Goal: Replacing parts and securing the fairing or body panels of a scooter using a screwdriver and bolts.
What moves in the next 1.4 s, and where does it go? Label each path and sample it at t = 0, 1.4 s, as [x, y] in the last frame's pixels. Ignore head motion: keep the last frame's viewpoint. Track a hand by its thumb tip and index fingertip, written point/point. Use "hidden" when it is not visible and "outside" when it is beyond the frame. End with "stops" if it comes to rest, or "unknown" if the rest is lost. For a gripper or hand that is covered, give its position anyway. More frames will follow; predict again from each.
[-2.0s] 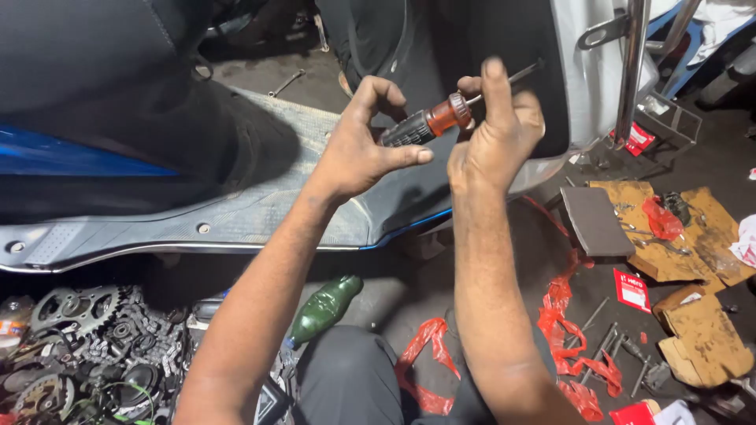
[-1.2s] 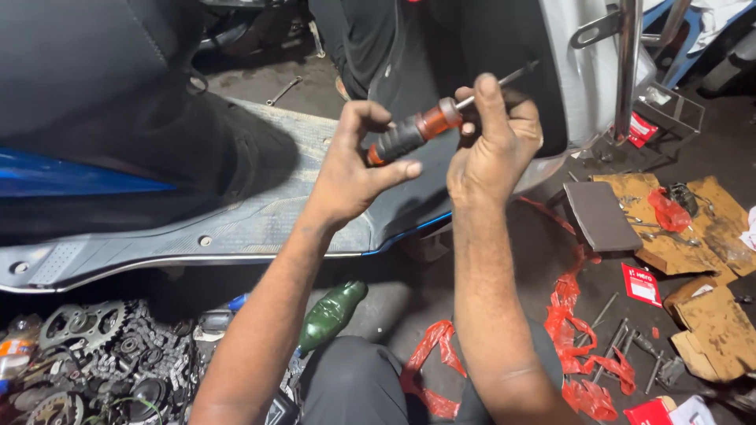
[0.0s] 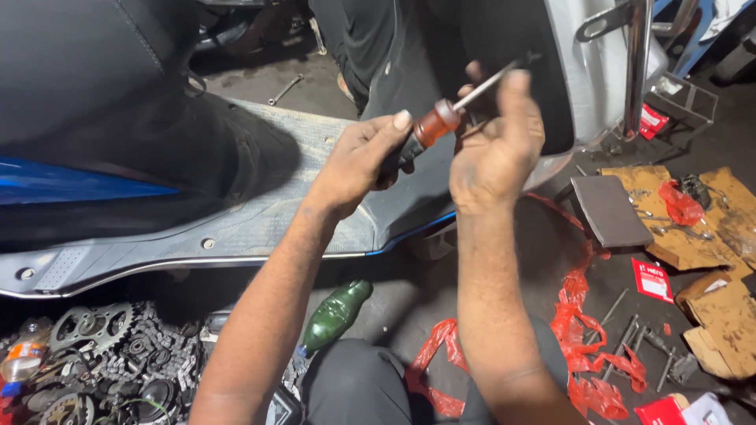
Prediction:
orange and black screwdriver: [435, 125] [267, 201]
left hand: [402, 115]/[415, 147] [277, 226]/[259, 204]
right hand: [513, 76]/[497, 85] [329, 318]/[330, 311]

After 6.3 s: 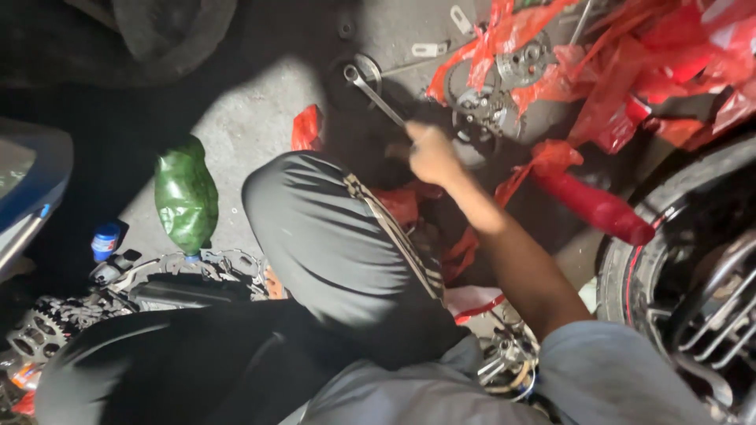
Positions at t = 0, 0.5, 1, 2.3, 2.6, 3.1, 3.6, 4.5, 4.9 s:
bent slotted metal bracket: [430, 50] [424, 51] [433, 56] hidden outside stops
bent slotted metal bracket: [461, 19] [431, 36] hidden hidden outside stops
small clear plastic packet: hidden hidden hidden outside [127, 344] outside outside outside [159, 222]
right hand: [398, 145]/[399, 128] [437, 44]/[445, 38] [446, 47]/[449, 33] outside [136, 353]/[64, 303] outside outside outside [234, 149]/[224, 150]

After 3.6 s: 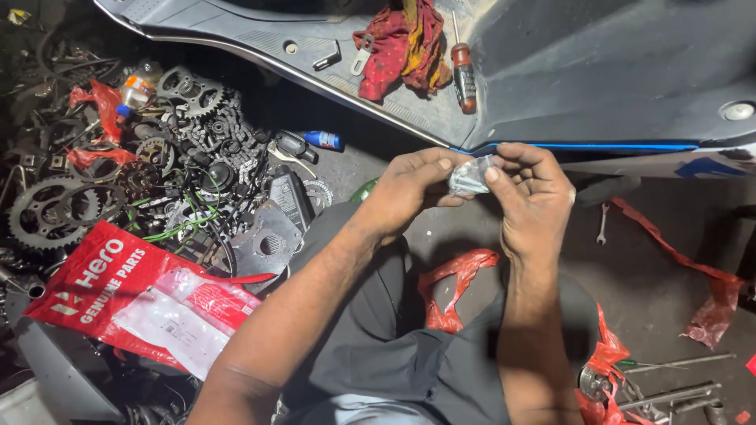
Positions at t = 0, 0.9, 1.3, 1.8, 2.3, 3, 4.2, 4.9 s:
small clear plastic packet: [470, 176] [446, 173] [471, 205] [459, 130] [430, 109] [426, 101] hidden hidden
bunch of silver bolts and washers: hidden hidden hidden hidden hidden [428, 118] [417, 113] [361, 128]
left hand: [451, 164]/[472, 165] [443, 169]/[431, 172] [477, 209]/[479, 197] [447, 129]/[459, 112] [410, 90]/[436, 77] [410, 91]/[436, 78] [380, 80]/[426, 49] [329, 107]/[358, 97]
right hand: [487, 171]/[502, 150] [448, 167]/[448, 164] [467, 215]/[463, 208] [448, 156]/[466, 137] [450, 104]/[448, 98] [434, 97]/[434, 81] [449, 106]/[462, 86] [409, 31]/[414, 18]

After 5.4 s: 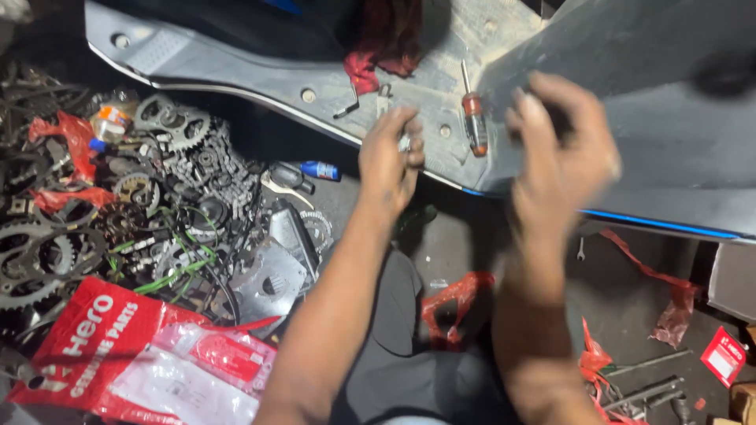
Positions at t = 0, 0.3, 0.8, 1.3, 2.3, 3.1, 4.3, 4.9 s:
orange and black screwdriver: [474, 116] [474, 116] [486, 64] [471, 49] hidden [479, 36] stops
bunch of silver bolts and washers: [405, 144] hidden hidden hidden [498, 121] [511, 119] stops
left hand: [400, 111]/[406, 111] [439, 104]/[437, 107] [429, 87]/[431, 88] [446, 95]/[453, 97] [495, 94]/[484, 94] [530, 186]/[552, 173] [390, 101]/[379, 72] [473, 118]/[480, 95]
right hand: [527, 101]/[531, 90] [468, 230]/[476, 211] [442, 121]/[457, 87] [450, 94]/[482, 71] [463, 272]/[451, 250] [461, 266]/[457, 246] [444, 269]/[442, 249] [443, 269]/[441, 248]

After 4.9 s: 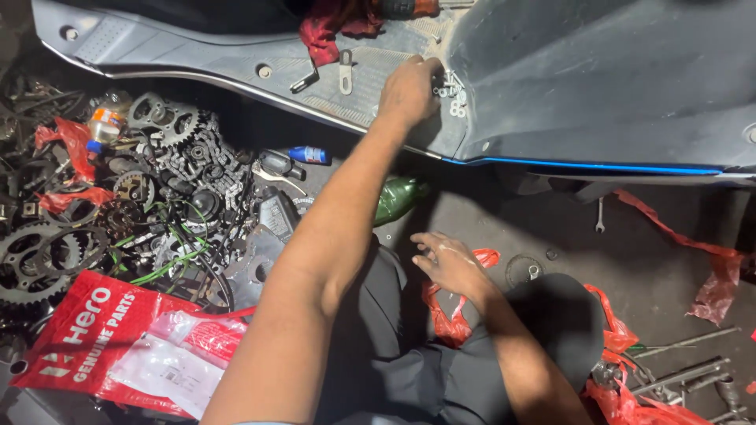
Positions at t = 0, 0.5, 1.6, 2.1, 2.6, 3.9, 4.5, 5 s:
small screw with washer: hidden hidden hidden hidden hidden [498, 212] [482, 209] [456, 192]
left hand: [435, 96]/[439, 70] [445, 85]/[447, 67] [289, 89]/[282, 86] [329, 72]/[318, 59] [442, 77]/[438, 78] [493, 215]/[488, 207] [485, 211]/[475, 196] [457, 192]/[445, 185]
right hand: [415, 260]/[415, 239] [423, 262]/[415, 245] [412, 262]/[408, 242] [416, 263]/[406, 241] [419, 263]/[412, 244] [497, 213]/[502, 202] [488, 217]/[490, 208] [469, 229]/[465, 207]

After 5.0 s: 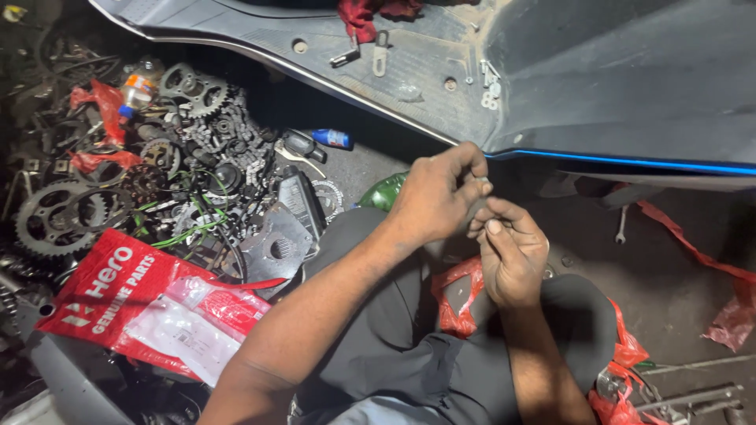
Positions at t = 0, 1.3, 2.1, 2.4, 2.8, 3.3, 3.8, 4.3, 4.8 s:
bent slotted metal bracket: [345, 56] [747, 262] outside hidden hidden outside outside outside outside
small screw with washer: [486, 187] hidden outside hidden hidden hidden hidden hidden hidden
left hand: [487, 186]/[475, 178] [681, 254]/[670, 226] outside outside outside outside outside outside outside
right hand: [493, 225]/[492, 203] [677, 276]/[718, 234] unknown

